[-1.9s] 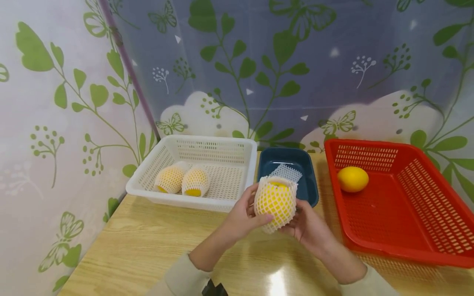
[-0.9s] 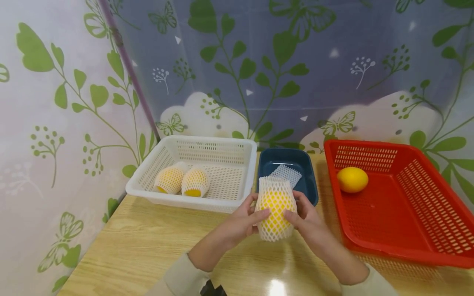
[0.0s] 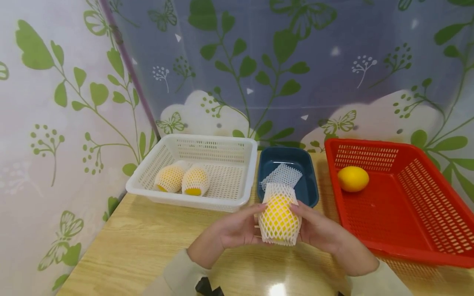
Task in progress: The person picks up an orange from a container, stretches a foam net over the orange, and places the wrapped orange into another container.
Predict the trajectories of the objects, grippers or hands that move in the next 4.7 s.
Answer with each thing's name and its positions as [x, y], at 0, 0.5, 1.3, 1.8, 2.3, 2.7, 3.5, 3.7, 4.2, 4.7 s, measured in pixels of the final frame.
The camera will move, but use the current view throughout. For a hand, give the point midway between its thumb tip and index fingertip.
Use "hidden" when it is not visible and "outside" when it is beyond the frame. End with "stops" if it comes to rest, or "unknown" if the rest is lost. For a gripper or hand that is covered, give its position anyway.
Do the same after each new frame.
orange in white foam net: [280, 216] [279, 219] [279, 220] [276, 220] [277, 219] [276, 217] [237, 174] [223, 166] [212, 153] [221, 147]
left hand: [270, 202] [269, 204] [268, 207] [266, 210] [266, 209] [268, 205] [237, 168] [225, 161] [214, 148] [223, 147]
right hand: [281, 199] [282, 206] [281, 203] [279, 204] [283, 203] [283, 201] [266, 183] [253, 183] [241, 182] unknown

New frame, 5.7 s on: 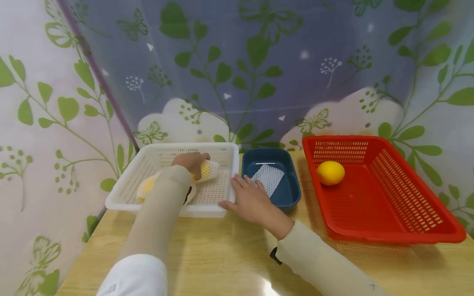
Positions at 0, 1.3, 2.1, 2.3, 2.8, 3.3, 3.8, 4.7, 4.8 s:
left hand: [205, 167] [216, 149] [296, 206] [317, 208] [339, 209] [339, 217] [336, 221] stops

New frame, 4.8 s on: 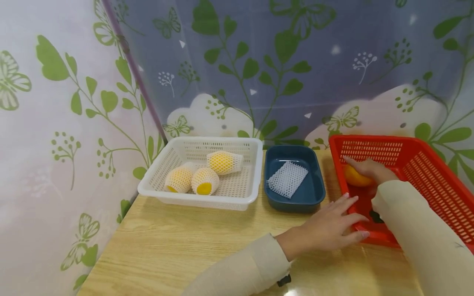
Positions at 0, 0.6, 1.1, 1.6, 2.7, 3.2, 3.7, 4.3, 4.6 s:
orange: [359, 173] [359, 172] [363, 156] [354, 149] [298, 205] [294, 204] [292, 215] [290, 220] [289, 224]
left hand: [361, 224] [360, 225] [360, 219] [316, 169] [295, 194] [290, 197] [286, 204] [286, 209] [286, 213]
right hand: [349, 160] [348, 162] [351, 147] [339, 143] [291, 204] [304, 187] [293, 204] [288, 212] [288, 215]

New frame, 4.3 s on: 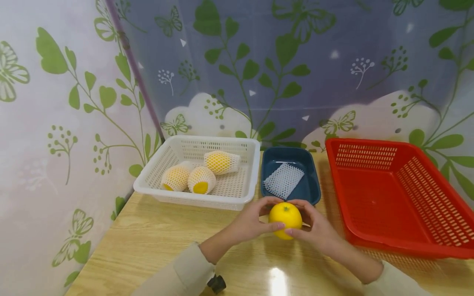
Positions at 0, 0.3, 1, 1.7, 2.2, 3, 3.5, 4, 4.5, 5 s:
white foam net: [284, 180] [284, 180] [284, 180] [284, 180] [284, 180] [278, 178] [279, 177] [279, 176] [280, 172] [287, 171]
right hand: [284, 213] [284, 216] [285, 219] [282, 186] [279, 174] [279, 184] [277, 186] [284, 179] [289, 174] [294, 171]

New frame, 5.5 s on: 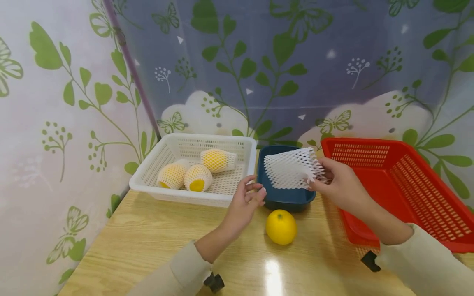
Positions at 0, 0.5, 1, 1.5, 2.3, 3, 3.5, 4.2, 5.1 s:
white foam net: [293, 169] [286, 182] [281, 190] [278, 223] [259, 229] [274, 223] [281, 213] [285, 225] [281, 219]
left hand: [260, 181] [257, 176] [258, 182] [268, 194] [270, 202] [271, 208] [269, 207] [268, 215] [269, 212]
right hand: [304, 172] [299, 187] [294, 197] [280, 192] [274, 208] [281, 207] [287, 203] [294, 213] [291, 215]

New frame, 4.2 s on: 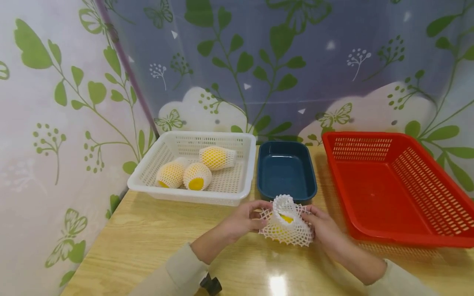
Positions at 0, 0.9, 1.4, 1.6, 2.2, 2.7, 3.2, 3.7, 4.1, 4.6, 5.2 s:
orange: [283, 224] [282, 222] [282, 214] [284, 210] [279, 191] [280, 186] [278, 187] [276, 187] [279, 186] [281, 187] [278, 190]
white foam net: [286, 223] [282, 217] [281, 208] [282, 202] [278, 185] [279, 180] [277, 181] [279, 182] [279, 184] [281, 183] [279, 188]
left hand: [269, 212] [270, 210] [268, 196] [268, 193] [265, 181] [266, 176] [262, 176] [260, 173] [264, 178] stops
right hand: [295, 210] [292, 212] [292, 200] [292, 194] [285, 180] [288, 174] [288, 176] stops

